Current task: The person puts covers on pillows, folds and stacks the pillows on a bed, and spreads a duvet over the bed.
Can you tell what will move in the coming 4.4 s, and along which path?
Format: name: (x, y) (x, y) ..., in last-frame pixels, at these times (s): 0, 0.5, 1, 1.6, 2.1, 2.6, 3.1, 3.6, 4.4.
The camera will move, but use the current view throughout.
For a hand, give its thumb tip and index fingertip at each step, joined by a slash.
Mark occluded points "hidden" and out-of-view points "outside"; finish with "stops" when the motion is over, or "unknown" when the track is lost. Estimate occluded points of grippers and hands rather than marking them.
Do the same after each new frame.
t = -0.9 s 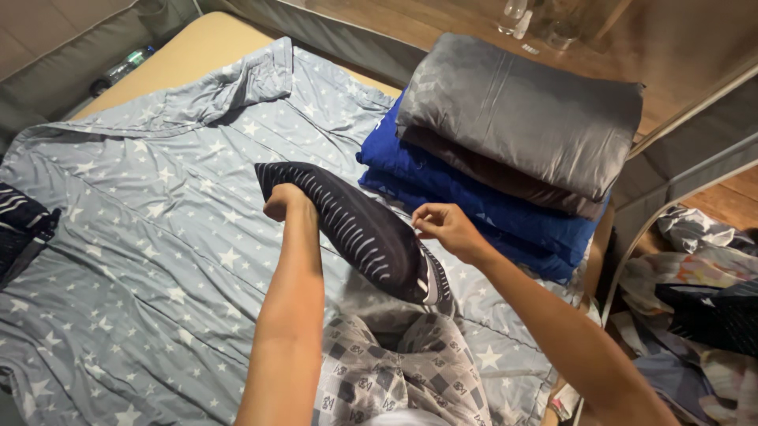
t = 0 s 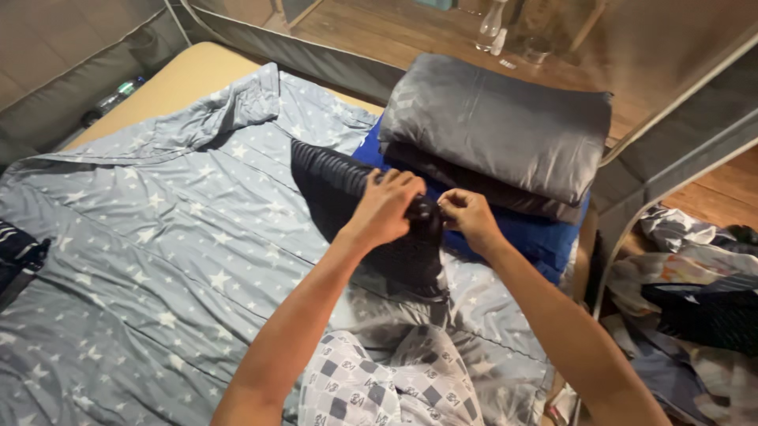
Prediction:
black and gray patterned pillowcase: (379, 237) (371, 235) (370, 239) (378, 227) (366, 234) (371, 231) (352, 256) (380, 288) (395, 306)
gray pillow: hidden hidden hidden hidden hidden hidden (375, 242) (356, 265) (364, 275)
left hand: (411, 220)/(423, 194) (385, 198)/(391, 179) (396, 219)/(401, 204) (362, 196)/(364, 189) (352, 178)/(346, 194) (342, 196)/(350, 209) (304, 192)/(313, 202) (327, 166)/(322, 175) (301, 195)/(302, 202)
right hand: (441, 200)/(439, 204) (430, 219)/(429, 219) (420, 226)/(414, 221) (405, 207)/(396, 175) (384, 232)/(378, 199) (404, 233)/(395, 205) (413, 257)/(400, 249) (372, 237)/(372, 228) (383, 241)/(385, 234)

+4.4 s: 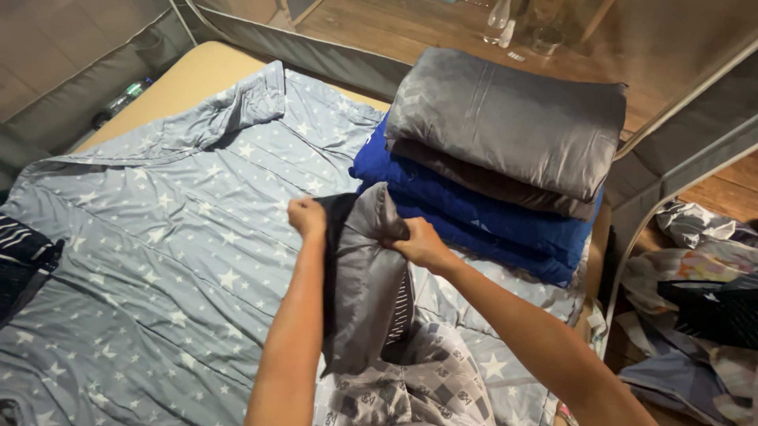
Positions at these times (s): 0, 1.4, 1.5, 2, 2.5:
black and gray patterned pillowcase: (398, 308) (382, 269) (387, 264) (402, 209) (435, 199)
gray pillow: (365, 278) (334, 241) (330, 233) (279, 204) (288, 218)
left hand: (304, 195)/(306, 202) (333, 212)/(319, 202) (328, 202)/(320, 191) (251, 181)/(253, 172) (243, 190)/(242, 182)
right hand: (385, 243)/(386, 236) (422, 229)/(417, 235) (440, 225)/(437, 232) (489, 195)/(481, 200) (546, 166)/(544, 182)

